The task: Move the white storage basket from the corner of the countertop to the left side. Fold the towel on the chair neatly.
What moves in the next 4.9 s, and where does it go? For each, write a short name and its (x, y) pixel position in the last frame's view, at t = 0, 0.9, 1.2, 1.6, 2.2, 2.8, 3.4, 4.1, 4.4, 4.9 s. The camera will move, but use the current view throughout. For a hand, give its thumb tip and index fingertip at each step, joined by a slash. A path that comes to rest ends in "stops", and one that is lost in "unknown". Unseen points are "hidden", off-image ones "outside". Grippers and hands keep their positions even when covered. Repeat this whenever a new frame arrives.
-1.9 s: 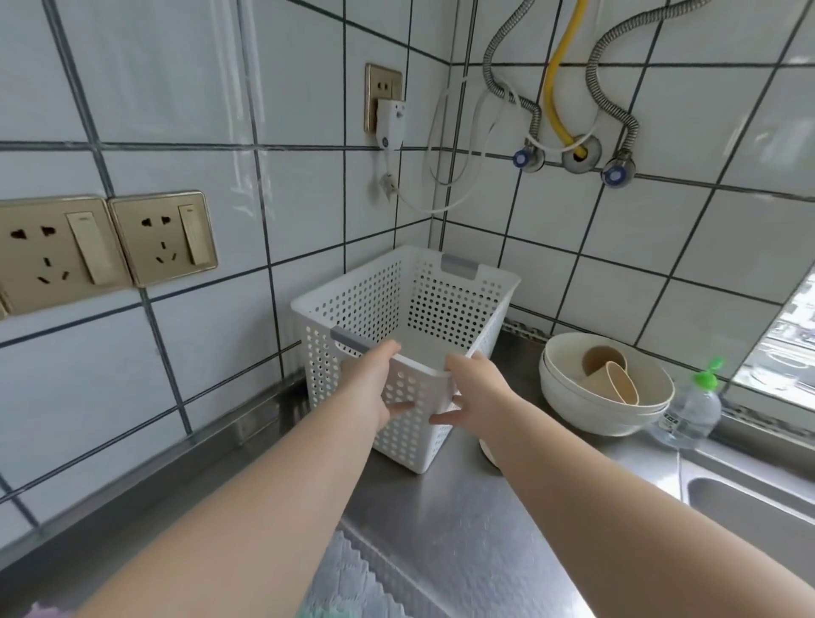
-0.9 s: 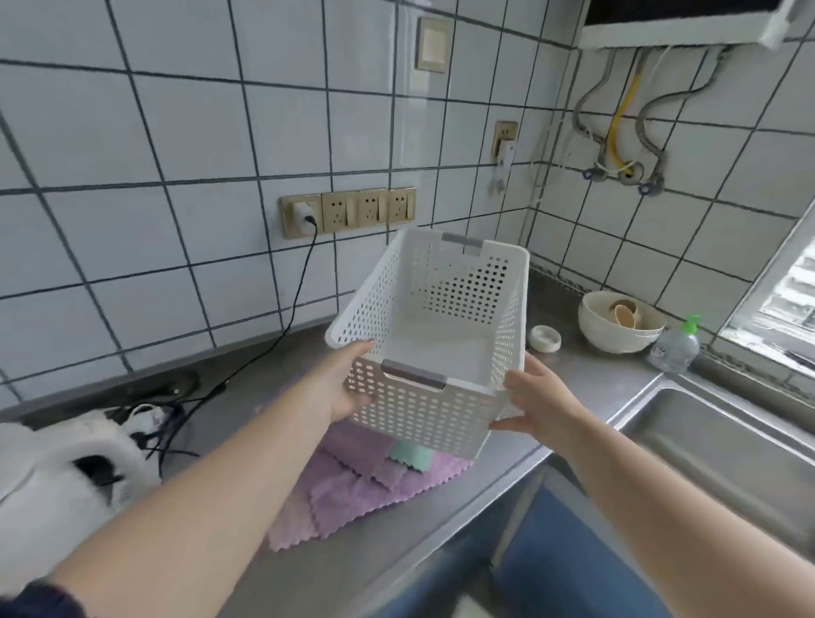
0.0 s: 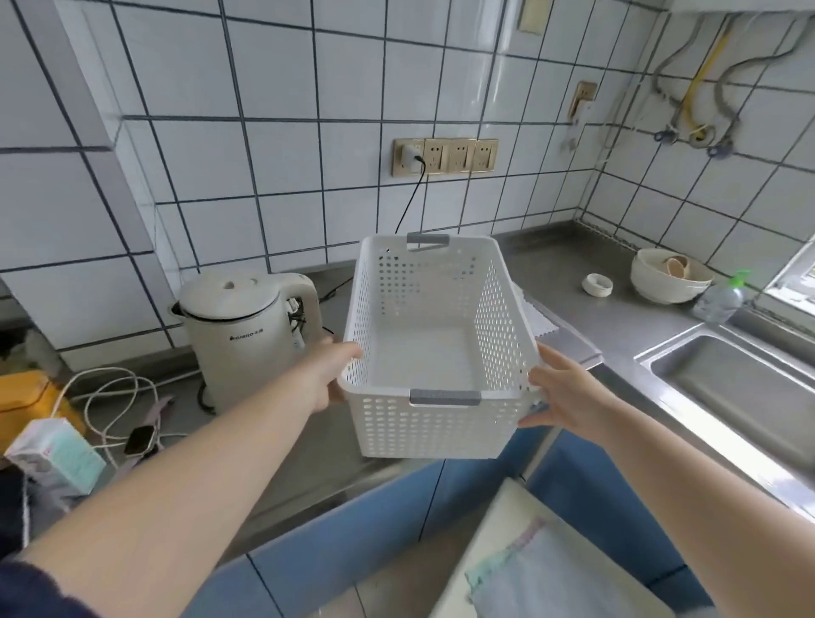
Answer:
white perforated storage basket: (436, 344) (435, 448) (417, 445) (409, 417) (393, 386) (377, 364) (377, 362) (427, 388) stops
left hand: (361, 355)/(358, 349) (349, 496)/(356, 468) (333, 488)/(344, 453) (327, 450)/(339, 425) (316, 389)/(325, 369) (308, 368)/(313, 355) (323, 322)/(324, 294) (581, 470)/(595, 450) (559, 573)/(571, 558) outside
right hand: (528, 384)/(512, 343) (564, 463)/(535, 419) (531, 421)/(512, 390) (509, 389)/(492, 363) (487, 353)/(476, 336) (464, 333)/(458, 317) (461, 322)/(463, 308) (636, 490)/(625, 471) (635, 610)/(628, 590) outside

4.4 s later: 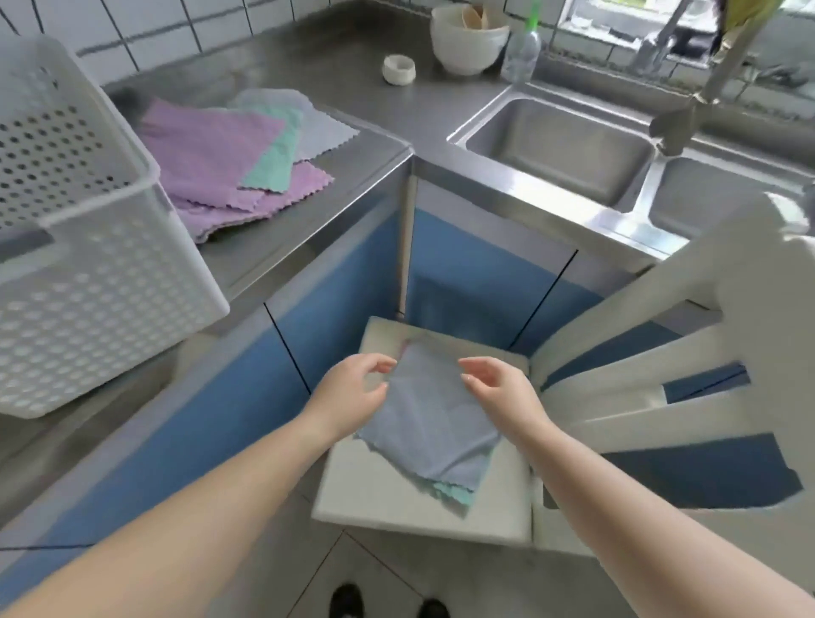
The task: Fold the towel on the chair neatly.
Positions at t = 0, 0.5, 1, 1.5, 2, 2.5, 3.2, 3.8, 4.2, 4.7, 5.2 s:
purple and gray towel: (430, 418) (430, 418) (428, 472) (422, 488) (406, 579) (418, 501) (404, 518) (430, 481) (442, 449) (431, 441) (405, 505)
pink and green towel: (452, 492) (452, 492) (452, 492) (452, 492) (452, 492) (452, 492) (452, 492) (411, 496) (469, 431) stops
left hand: (384, 382)/(397, 361) (402, 465)/(407, 450) (402, 454)/(411, 452) (383, 448)/(403, 445) (374, 513)/(367, 498) (381, 424)/(377, 424) (399, 466)/(391, 464) (415, 469)/(408, 436) (425, 398)/(411, 395) (413, 391)/(411, 361) (399, 444)/(416, 424)
right hand: (462, 377)/(455, 363) (431, 482)/(433, 469) (442, 471)/(441, 467) (468, 473)/(463, 467) (470, 508)/(463, 501) (481, 436)/(478, 431) (418, 474)/(416, 455) (428, 455)/(434, 439) (432, 423)/(434, 419) (452, 387)/(466, 363) (445, 439)/(454, 395)

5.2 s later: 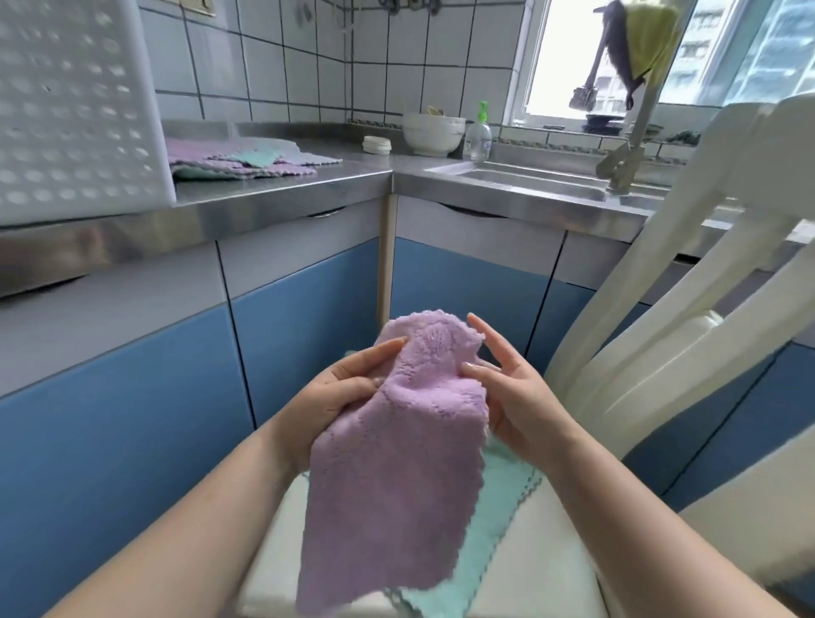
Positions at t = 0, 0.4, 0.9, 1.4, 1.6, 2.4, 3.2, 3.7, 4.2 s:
purple and gray towel: (402, 459) (415, 522) (413, 518) (410, 523) (409, 531) (415, 480) (415, 454) (408, 457) (408, 456)
left hand: (388, 386)/(412, 346) (374, 458)/(386, 419) (385, 449)/(394, 417) (388, 541)/(397, 503) outside/(379, 580) (385, 463)/(381, 479) (382, 421)/(383, 391) (398, 442)/(391, 410) (366, 446)/(357, 425)
right hand: (456, 370)/(461, 320) (446, 440)/(457, 417) (437, 456)/(433, 431) (437, 573)/(428, 558) outside/(433, 589) (444, 493)/(450, 502) (446, 415)/(454, 398) (411, 450)/(409, 420) (438, 446)/(455, 426)

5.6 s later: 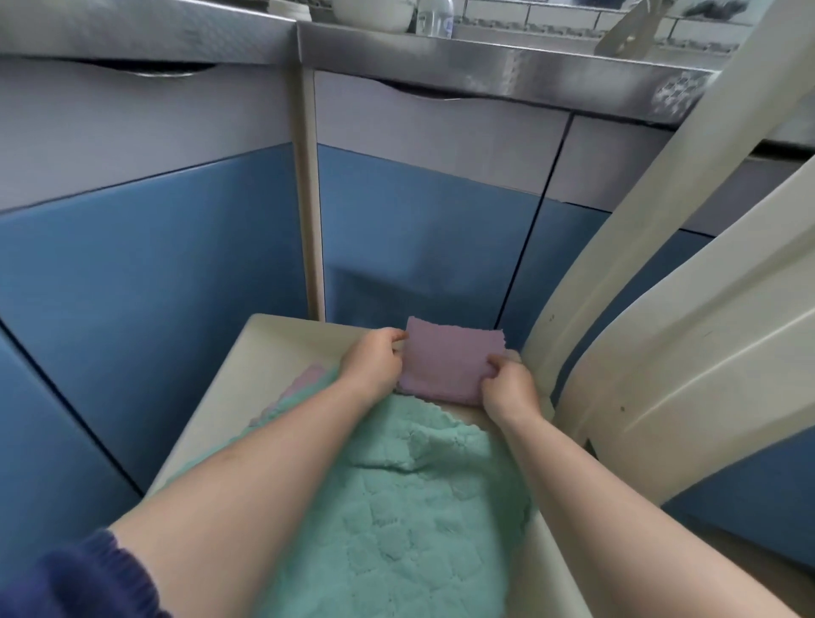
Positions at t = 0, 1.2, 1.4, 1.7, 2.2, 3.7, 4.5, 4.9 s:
pink and green towel: (407, 510) (318, 564) (304, 545) (311, 551) (310, 558) (337, 518) (338, 517) (333, 533)
left hand: (397, 349)/(405, 331) (262, 528)/(262, 467) outside outside outside (209, 444)/(201, 437) (156, 591)/(146, 542) outside
right hand: (494, 380)/(492, 354) (326, 526)/(313, 465) outside outside outside (425, 466)/(432, 444) outside/(323, 586) outside/(319, 615)

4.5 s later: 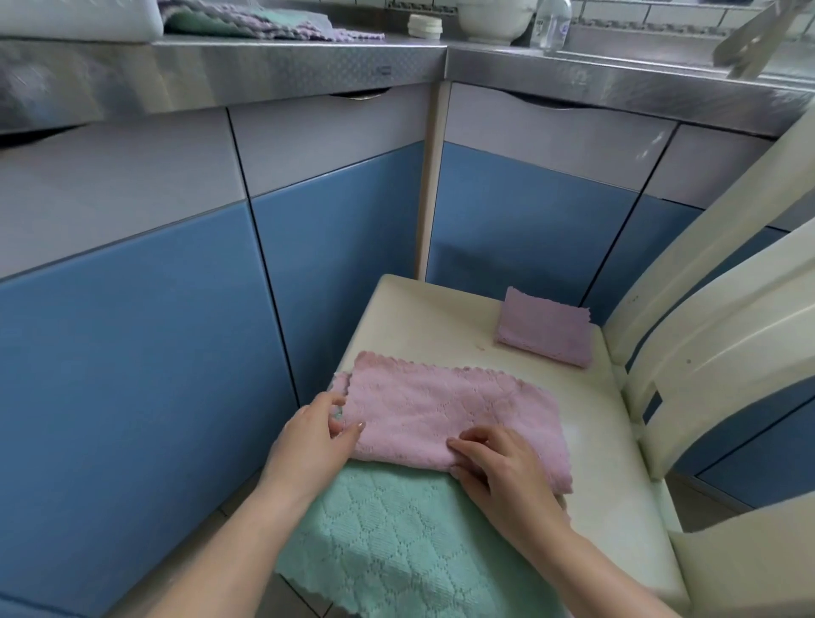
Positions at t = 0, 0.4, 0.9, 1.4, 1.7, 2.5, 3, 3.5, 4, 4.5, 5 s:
pink and green towel: (452, 417) (451, 422) (450, 419) (449, 412) (463, 385) (466, 420) (433, 372) (451, 425) (453, 418) (454, 413) (453, 397)
green towel with pink underside: (414, 535) (414, 535) (414, 535) (446, 533) (443, 494) (439, 459) stops
left hand: (362, 419)/(350, 395) (349, 443)/(361, 421) (445, 445)/(439, 406) (426, 530)/(426, 507) (429, 446)/(435, 411) (417, 372)/(386, 313) (433, 331)/(442, 284) (407, 371)/(404, 334) (415, 360)/(431, 330) (383, 405)/(417, 364) (406, 457)/(441, 441)
right hand: (451, 467)/(451, 445) (458, 463)/(452, 456) (439, 477)/(444, 446) (488, 468)/(475, 412) (509, 463)/(504, 433) (479, 359)/(490, 339) (485, 319)/(447, 333) (479, 360)/(499, 332) (479, 362)/(475, 350) (486, 430)/(477, 398) (483, 500)/(462, 459)

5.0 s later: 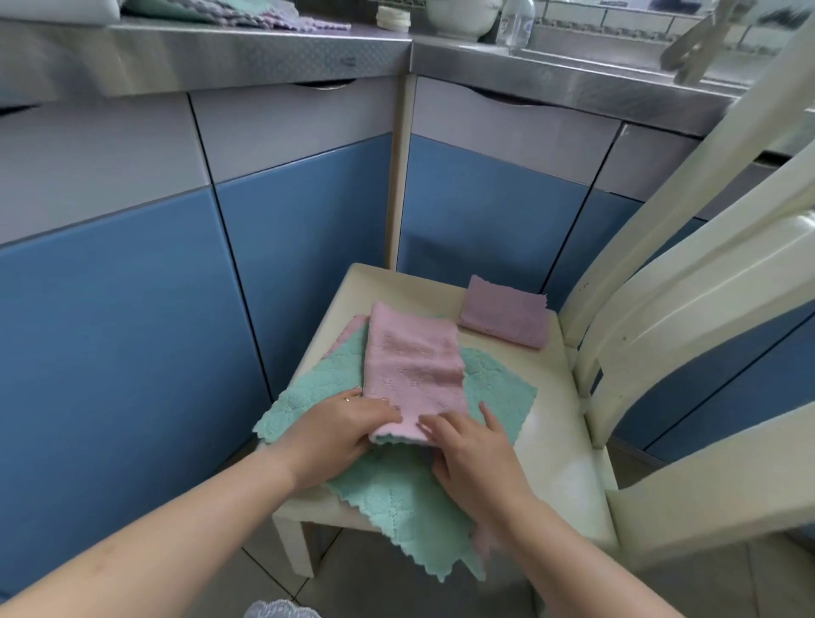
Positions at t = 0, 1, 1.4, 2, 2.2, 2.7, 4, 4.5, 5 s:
pink and green towel: (414, 376) (414, 359) (410, 358) (406, 363) (409, 359) (467, 327) (504, 302) stops
green towel with pink underside: (407, 478) (407, 478) (407, 478) (407, 478) (407, 478) (407, 478) (407, 478) (407, 478) (412, 426)
left hand: (370, 433)/(403, 416) (384, 326)/(374, 307) (413, 351)/(410, 326) (379, 340)/(382, 323) (394, 343)/(390, 305) (444, 326)/(453, 287) (493, 302)/(497, 300) (462, 312)/(463, 298) (365, 445)/(370, 415)
right hand: (440, 469)/(422, 433) (445, 332)/(449, 332) (399, 360)/(403, 332) (425, 357)/(436, 333) (424, 355)/(436, 331) (489, 344)/(515, 314) (502, 304)/(497, 292) (484, 317)/(484, 305) (424, 456)/(426, 415)

